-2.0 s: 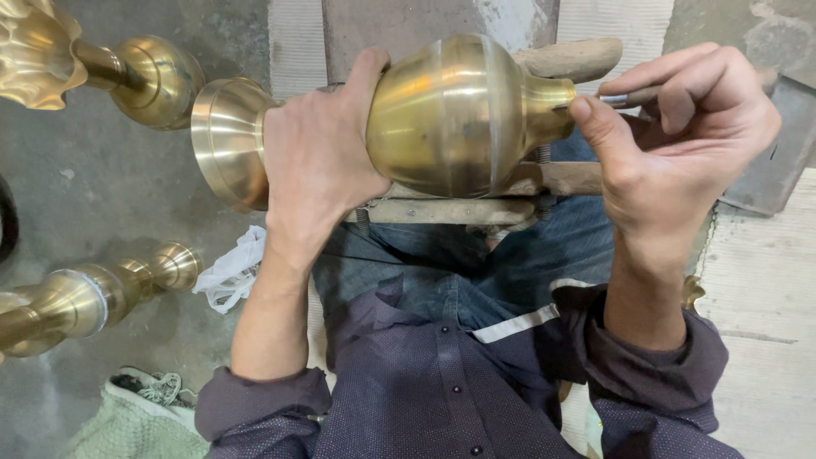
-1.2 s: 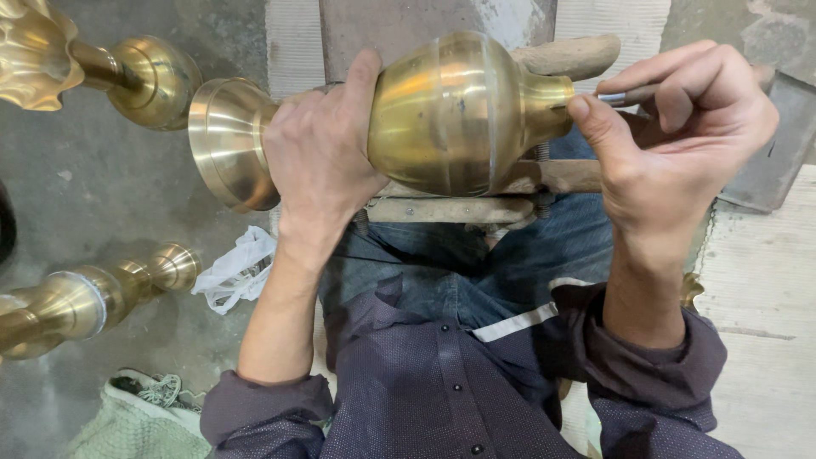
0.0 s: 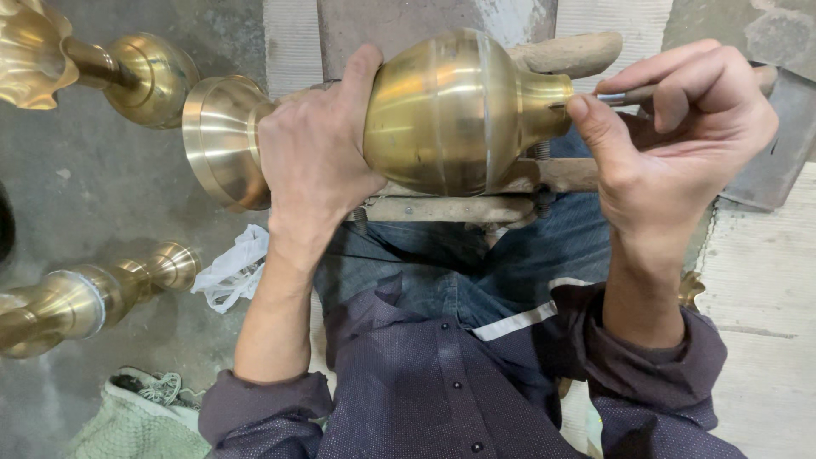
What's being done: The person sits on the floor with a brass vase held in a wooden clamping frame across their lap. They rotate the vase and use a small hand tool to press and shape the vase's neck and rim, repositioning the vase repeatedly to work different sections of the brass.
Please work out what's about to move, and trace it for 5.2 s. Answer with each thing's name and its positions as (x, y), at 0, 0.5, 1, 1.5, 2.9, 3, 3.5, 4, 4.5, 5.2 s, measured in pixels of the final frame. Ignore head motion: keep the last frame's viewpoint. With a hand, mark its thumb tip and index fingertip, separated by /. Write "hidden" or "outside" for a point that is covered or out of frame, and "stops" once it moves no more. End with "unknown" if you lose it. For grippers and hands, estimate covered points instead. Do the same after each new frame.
pointed metal hand tool: (643, 94) (643, 93) (638, 93) (640, 97) (638, 94) (639, 91) (638, 94) (639, 91) (642, 86) (666, 107)
left hand: (380, 140)/(374, 57) (389, 133)/(373, 62) (377, 119)/(361, 68) (388, 130)/(364, 71) (380, 126)/(366, 57) (371, 130)/(360, 51) (371, 136)/(363, 55) (383, 136)/(370, 62) (377, 148)/(372, 77) (355, 149)/(363, 59)
right hand: (579, 102)/(649, 120) (583, 101)/(653, 123) (575, 100)/(641, 122) (578, 104)/(641, 142) (580, 100)/(644, 126) (575, 100)/(644, 123) (575, 107)/(639, 139) (576, 97)/(645, 136) (582, 96)/(651, 135) (604, 104)/(662, 115)

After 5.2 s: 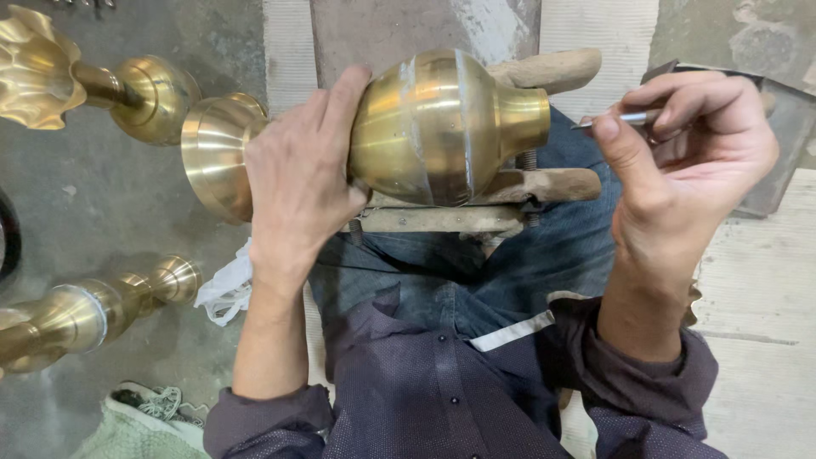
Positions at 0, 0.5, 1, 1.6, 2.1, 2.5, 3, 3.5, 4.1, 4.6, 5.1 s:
brass vase with narrow neck and silver bands: (383, 134) (395, 137) (399, 139) (394, 140) stops
pointed metal hand tool: (659, 116) (618, 116) stops
left hand: (354, 161)/(361, 74) (374, 150)/(368, 83) (384, 144)/(373, 88) (391, 133)/(366, 84) (397, 143)/(366, 92) (389, 149)/(366, 95) (390, 146)/(359, 75) (389, 134)/(356, 80) (374, 157)/(359, 87) (385, 134)/(361, 82) (374, 161)/(369, 91)
right hand: (598, 114)/(656, 124) (563, 118)/(612, 117) (566, 114)/(613, 116) (564, 117)/(619, 145) (565, 119)/(624, 157) stops

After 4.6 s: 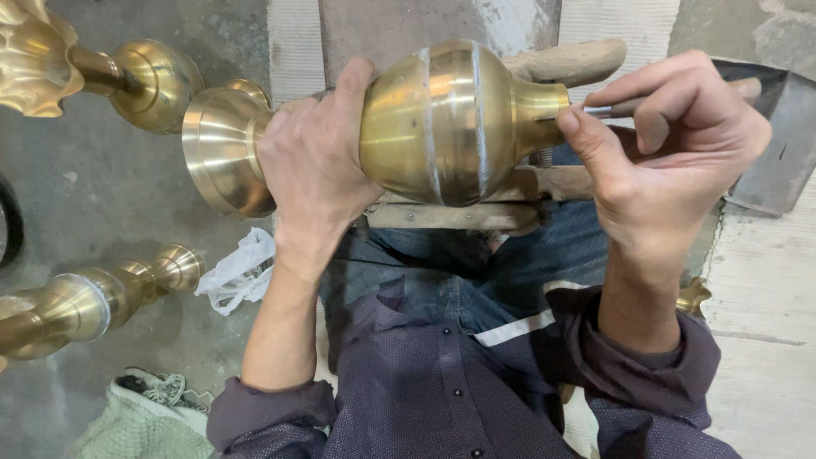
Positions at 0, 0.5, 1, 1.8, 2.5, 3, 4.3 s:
left hand: (390, 124)/(365, 69) (378, 151)/(374, 79) (382, 118)/(359, 56) (391, 150)/(373, 81) (399, 143)/(364, 97) (388, 141)/(366, 86) (394, 150)/(372, 53)

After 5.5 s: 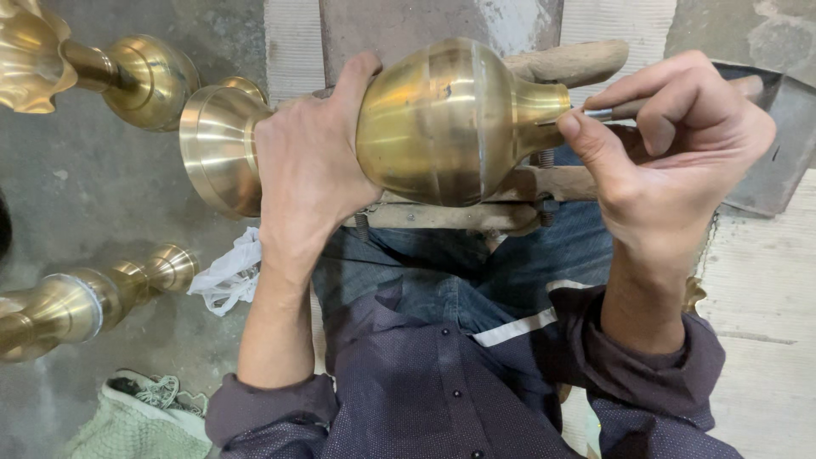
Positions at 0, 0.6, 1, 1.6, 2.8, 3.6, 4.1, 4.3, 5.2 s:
left hand: (392, 137)/(371, 60) (404, 127)/(363, 74) (392, 141)/(368, 73) (394, 130)/(359, 78) (386, 118)/(361, 79) (366, 142)/(355, 64) (377, 144)/(360, 74) (371, 152)/(364, 75) (390, 131)/(359, 80)

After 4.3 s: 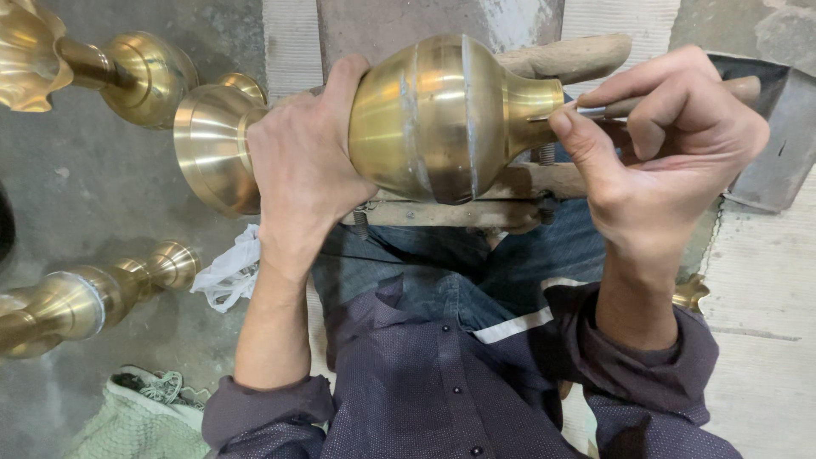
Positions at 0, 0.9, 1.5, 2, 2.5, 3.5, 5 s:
brass vase with narrow neck and silver bands: (385, 125) (388, 125) (383, 123) (371, 126) (367, 128) (396, 120) (399, 139)
pointed metal hand tool: (625, 108) (628, 102) (627, 98) (680, 159) (623, 135) (608, 204) (607, 131)
left hand: (372, 151)/(364, 73) (390, 129)/(360, 78) (380, 135)/(360, 83) (364, 140)/(347, 84) (362, 147)/(345, 88) (389, 132)/(371, 87) (386, 148)/(376, 99)
right hand: (564, 115)/(631, 165) (569, 107)/(631, 155) (578, 106)/(633, 146) (640, 151)/(687, 187) (580, 142)/(632, 149) (538, 204)/(556, 126) (553, 127)/(586, 97)

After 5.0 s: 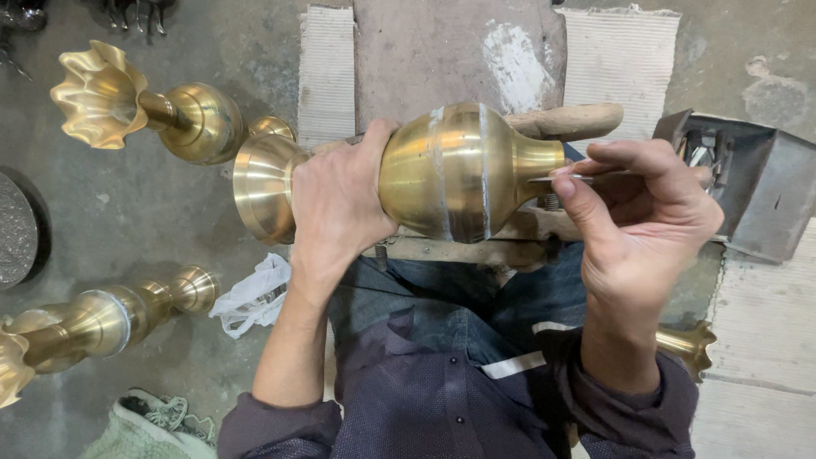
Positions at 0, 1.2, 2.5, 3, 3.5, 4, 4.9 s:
left hand: (399, 184)/(392, 138) (392, 188)/(389, 139) (394, 172)/(383, 127) (402, 173)/(384, 128) (394, 166)/(383, 133) stops
right hand: (560, 172)/(592, 146) (549, 178)/(574, 173) (550, 179)/(574, 175) (548, 174)/(570, 165) (547, 173)/(567, 171) (549, 167)/(567, 166) (547, 175)/(568, 176)

